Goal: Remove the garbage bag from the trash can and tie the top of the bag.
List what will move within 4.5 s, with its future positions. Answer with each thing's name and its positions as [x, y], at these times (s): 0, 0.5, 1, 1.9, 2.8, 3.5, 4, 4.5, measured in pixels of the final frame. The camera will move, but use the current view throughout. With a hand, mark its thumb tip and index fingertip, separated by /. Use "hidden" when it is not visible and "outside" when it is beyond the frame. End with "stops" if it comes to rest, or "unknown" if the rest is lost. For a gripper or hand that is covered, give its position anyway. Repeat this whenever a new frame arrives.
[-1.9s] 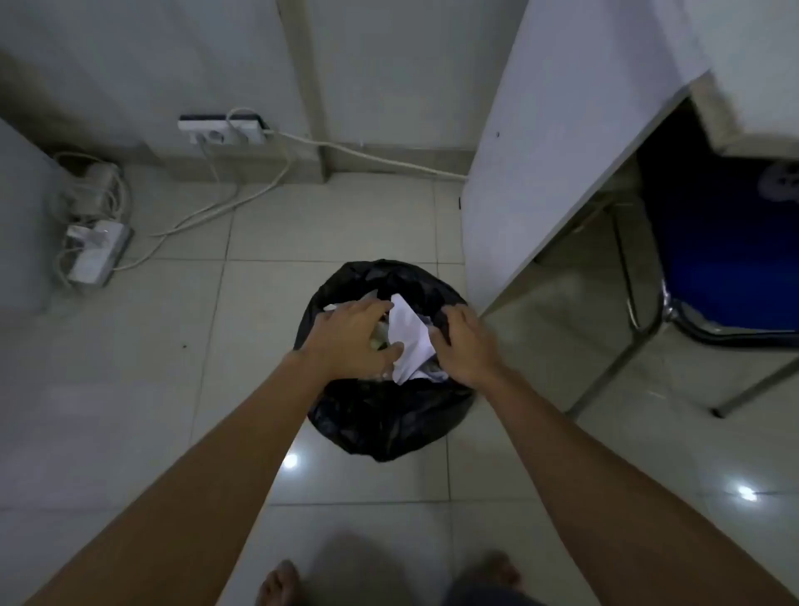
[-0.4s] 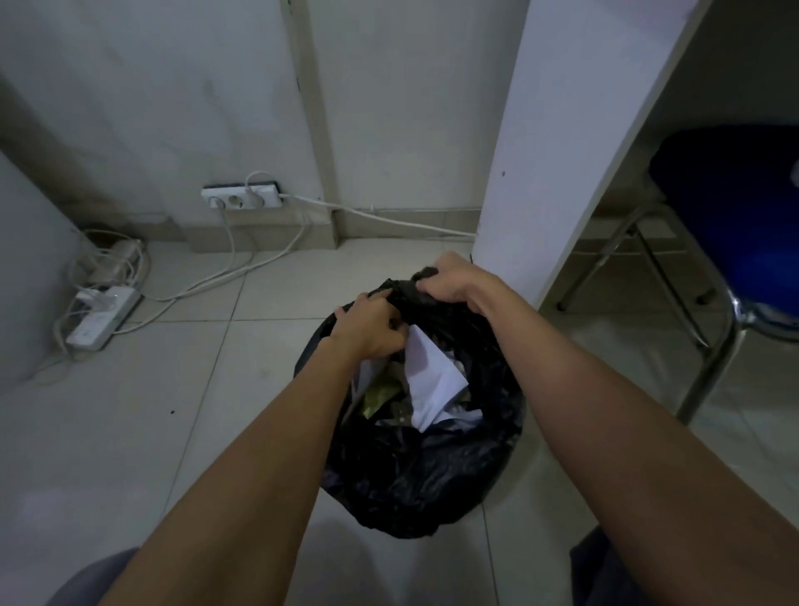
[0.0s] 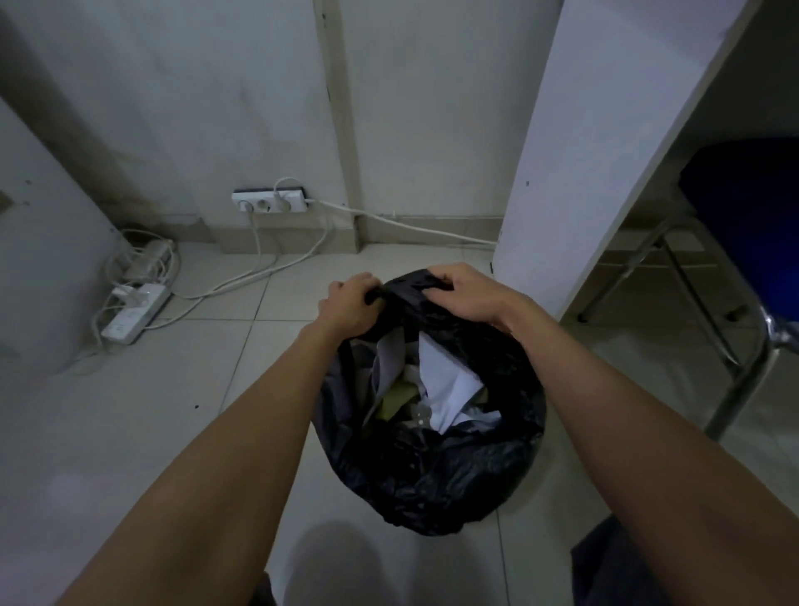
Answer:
filled black garbage bag: [428, 406] [433, 438] [409, 399] [396, 406] [376, 394] [407, 379] [419, 372] [427, 370]
left hand: [378, 302]/[379, 297] [333, 358]/[315, 349] [354, 279]/[336, 277] [404, 327]/[390, 312] [333, 279]/[314, 284] [397, 330]/[410, 318] [418, 235]/[422, 240] [385, 212]/[364, 143]
right hand: [426, 295]/[411, 296] [505, 362]/[530, 391] [499, 302]/[515, 254] [434, 355]/[415, 341] [361, 275]/[370, 275] [475, 230]/[458, 206] [456, 180]/[461, 105] [429, 224]/[441, 201]

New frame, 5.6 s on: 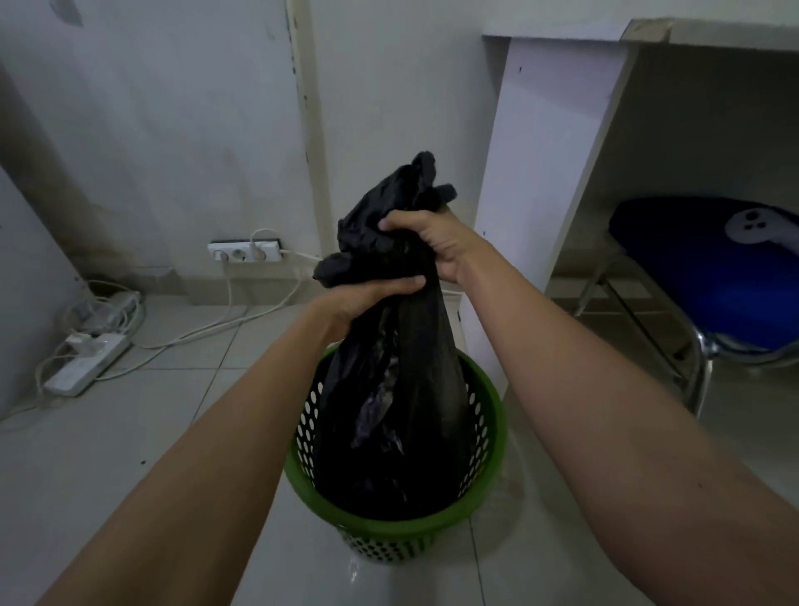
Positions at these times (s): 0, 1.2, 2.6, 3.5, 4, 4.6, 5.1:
filled black garbage bag: [393, 375] [403, 407] [407, 453] [398, 445] [401, 453] [403, 443] [387, 445]
left hand: [422, 291]/[412, 287] [443, 328]/[435, 325] [430, 401]/[418, 394] [434, 350]/[428, 346] [419, 409]/[403, 379] [414, 303]/[439, 329] [379, 363]/[388, 364]
right hand: [380, 227]/[376, 221] [389, 264]/[401, 258] [485, 232]/[492, 264] [406, 399]/[409, 378] [436, 267]/[440, 272] [394, 289]/[409, 300] [424, 338]/[433, 338]

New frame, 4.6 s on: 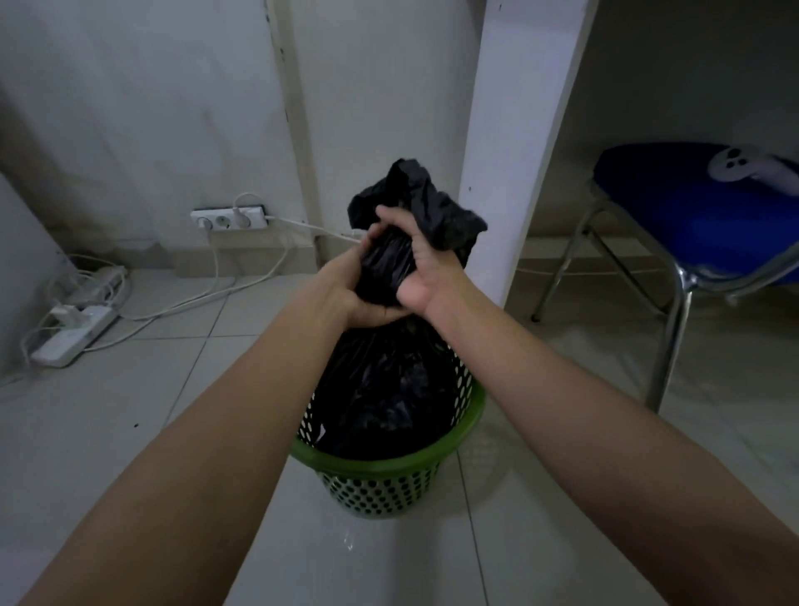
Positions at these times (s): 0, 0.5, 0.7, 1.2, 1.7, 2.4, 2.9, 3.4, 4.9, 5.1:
filled black garbage bag: [387, 372] [373, 379] [374, 383] [381, 379] [376, 377] [377, 374] [377, 373] [373, 367] [371, 377] [374, 372]
left hand: [394, 237]/[420, 260] [363, 303]/[371, 302] [355, 317]/[357, 313] [373, 281]/[359, 271] [359, 311]/[372, 264] [355, 293]/[358, 249] [361, 280]/[362, 243] [358, 265]/[368, 252] [364, 268]/[372, 269] [363, 266]/[375, 245]
right hand: [372, 218]/[387, 225] [405, 273]/[414, 270] [407, 275]/[420, 268] [387, 295]/[399, 307] [389, 272]/[416, 274] [363, 289]/[354, 267] [382, 283]/[371, 285] [375, 264]/[378, 250] [378, 272]/[379, 267] [400, 234]/[395, 236]

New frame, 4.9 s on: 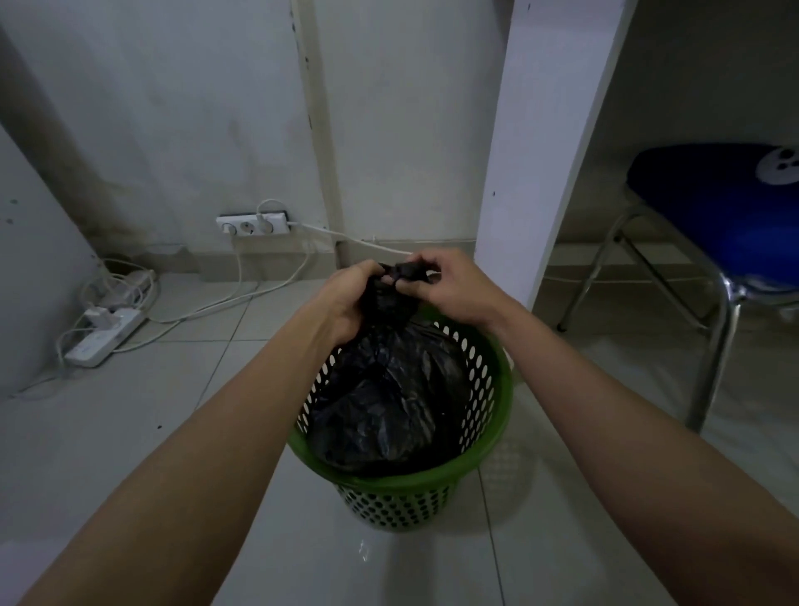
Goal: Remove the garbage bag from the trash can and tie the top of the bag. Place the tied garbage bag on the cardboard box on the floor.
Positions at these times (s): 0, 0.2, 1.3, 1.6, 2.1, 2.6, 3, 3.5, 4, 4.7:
filled black garbage bag: [390, 390] [393, 384] [380, 367] [342, 207] hidden hidden hidden hidden hidden hidden
left hand: [384, 276]/[393, 278] [383, 275]/[396, 253] [406, 238]/[400, 243] [423, 36]/[414, 65] unknown
right hand: [398, 281]/[400, 276] [422, 242]/[417, 244] [399, 296]/[397, 265] [399, 133]/[400, 139] unknown

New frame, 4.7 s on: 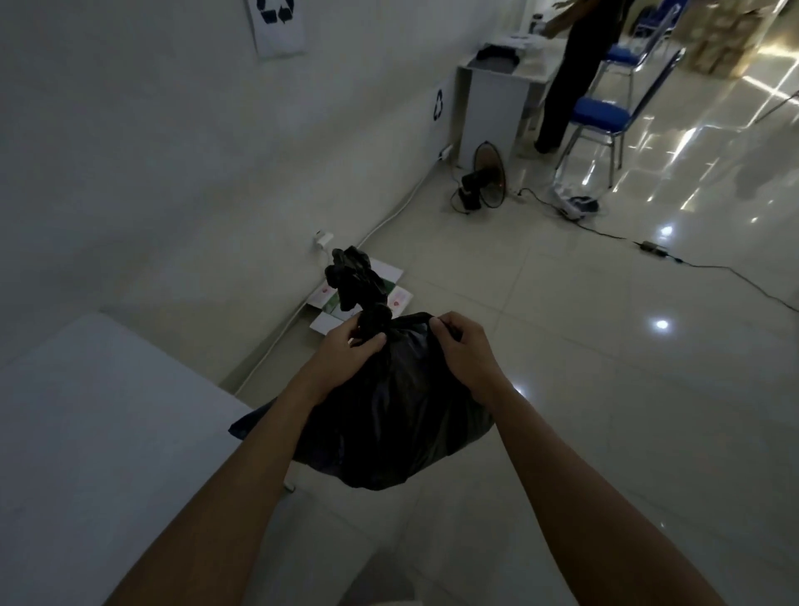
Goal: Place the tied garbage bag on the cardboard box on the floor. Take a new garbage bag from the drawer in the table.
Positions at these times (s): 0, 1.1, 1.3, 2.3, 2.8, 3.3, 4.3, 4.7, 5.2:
filled black garbage bag: [390, 402] [411, 206] [401, 191] [372, 255] [360, 297] [361, 301] [357, 292] stops
left hand: [387, 336]/[385, 316] [406, 131]/[403, 127] [395, 116]/[392, 112] [364, 216]/[360, 215] [356, 276]/[349, 275] [358, 282]/[352, 286] [419, 183]/[399, 186] [472, 273]/[443, 294] [449, 395]/[407, 422]
right hand: [433, 321]/[433, 339] [425, 120]/[429, 133] [412, 105]/[419, 117] [375, 206]/[379, 211] [367, 264]/[370, 266] [366, 268]/[364, 269] [410, 176]/[399, 181] [427, 253]/[418, 259] [385, 389]/[374, 399]

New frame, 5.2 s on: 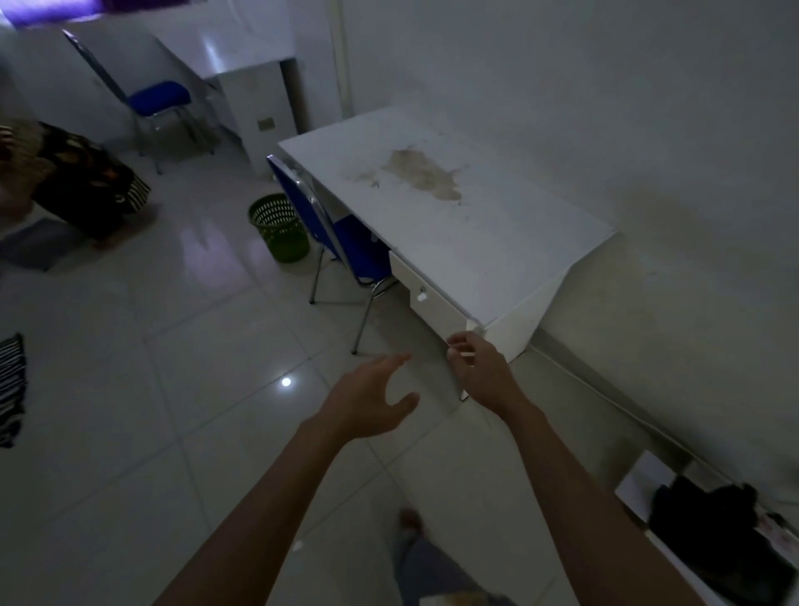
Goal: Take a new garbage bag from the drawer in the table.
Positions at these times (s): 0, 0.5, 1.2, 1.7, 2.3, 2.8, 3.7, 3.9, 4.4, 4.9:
white table drawer: [427, 297] [427, 297] [427, 293] [427, 290] [414, 305] [415, 308] [409, 291] stops
folded black garbage bag: hidden hidden hidden hidden [413, 300] [413, 300] [408, 293] [410, 288] [409, 253] [439, 247]
left hand: [420, 394]/[409, 348] [400, 276]/[402, 255] [415, 251]/[428, 244] [412, 252]/[428, 251] [408, 250]/[428, 249] [407, 251]/[427, 248] [403, 248]/[417, 237] [403, 248]/[416, 237] [407, 223]/[414, 229] [404, 245]/[421, 233]
right hand: [451, 351]/[447, 345] [422, 281]/[418, 283] [421, 294]/[418, 299] [422, 292]/[416, 293] [393, 319]/[393, 314] [393, 321]/[394, 319] [415, 294]/[416, 303] [411, 288]/[414, 288] [407, 253]/[416, 251] [443, 251]/[461, 262]

